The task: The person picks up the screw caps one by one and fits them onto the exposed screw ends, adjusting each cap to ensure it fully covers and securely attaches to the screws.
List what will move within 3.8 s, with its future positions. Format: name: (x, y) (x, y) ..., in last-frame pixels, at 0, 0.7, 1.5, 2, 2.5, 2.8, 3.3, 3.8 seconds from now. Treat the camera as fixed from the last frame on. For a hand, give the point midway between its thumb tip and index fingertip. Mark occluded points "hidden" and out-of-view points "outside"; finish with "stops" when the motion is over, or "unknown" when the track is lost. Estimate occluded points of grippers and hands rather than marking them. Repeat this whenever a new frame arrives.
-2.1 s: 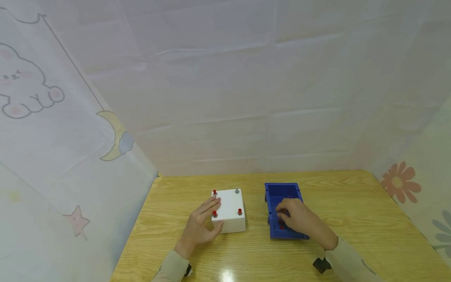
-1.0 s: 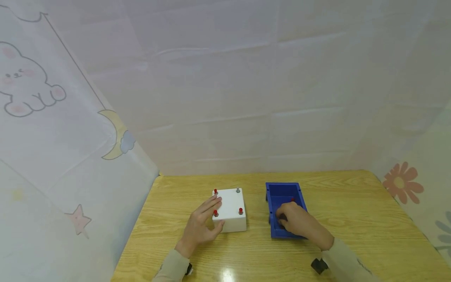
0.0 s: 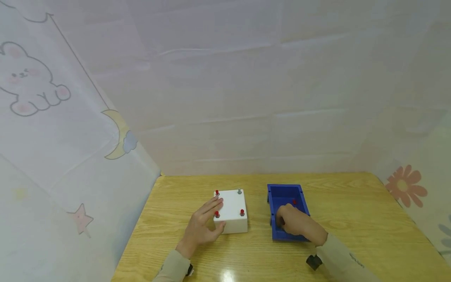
small red screw cap: hidden hidden hidden (286, 207) (281, 202) (280, 198) (277, 195) (275, 189)
right hand: (286, 230) (287, 226) (286, 219) (287, 214) (286, 206) (284, 201) (282, 198) (278, 192)

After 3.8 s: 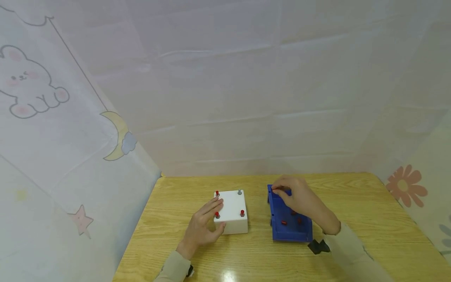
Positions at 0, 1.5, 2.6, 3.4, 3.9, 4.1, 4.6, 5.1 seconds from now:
small red screw cap: (274, 190) (266, 186) (258, 183) (254, 181) (252, 182) (250, 182) (248, 183) (246, 182)
right hand: (278, 193) (270, 187) (263, 184) (259, 182) (256, 184) (255, 184) (252, 185) (250, 183)

